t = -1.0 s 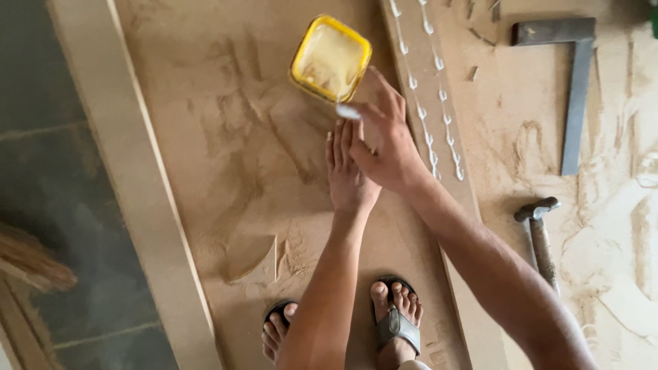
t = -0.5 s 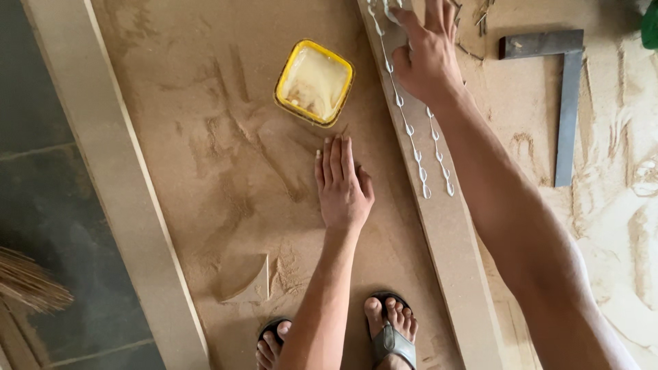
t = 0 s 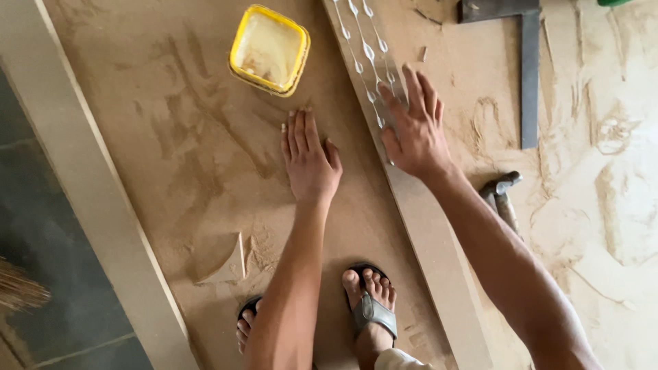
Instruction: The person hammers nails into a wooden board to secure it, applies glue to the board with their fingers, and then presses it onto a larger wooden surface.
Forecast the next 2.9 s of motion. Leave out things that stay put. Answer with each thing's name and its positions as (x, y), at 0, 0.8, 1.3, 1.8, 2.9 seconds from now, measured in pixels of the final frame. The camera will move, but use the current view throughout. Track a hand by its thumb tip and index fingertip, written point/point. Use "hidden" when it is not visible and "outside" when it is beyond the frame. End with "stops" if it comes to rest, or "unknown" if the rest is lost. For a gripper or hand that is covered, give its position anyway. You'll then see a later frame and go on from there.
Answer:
yellow-rimmed glue tub: (269, 50) (269, 50) (269, 50) (269, 50) (292, 100)
long wooden strip with glue lines: (409, 183) (405, 168) (398, 139) (386, 100) (372, 76)
left hand: (326, 139)/(306, 108) (324, 139)/(305, 108) (324, 138)/(304, 108) (324, 139)/(303, 109) (310, 126)/(251, 99)
right hand: (392, 127)/(385, 83) (394, 208)/(435, 166) (388, 185)/(428, 143) (377, 147)/(419, 100) (303, 169)/(310, 89)

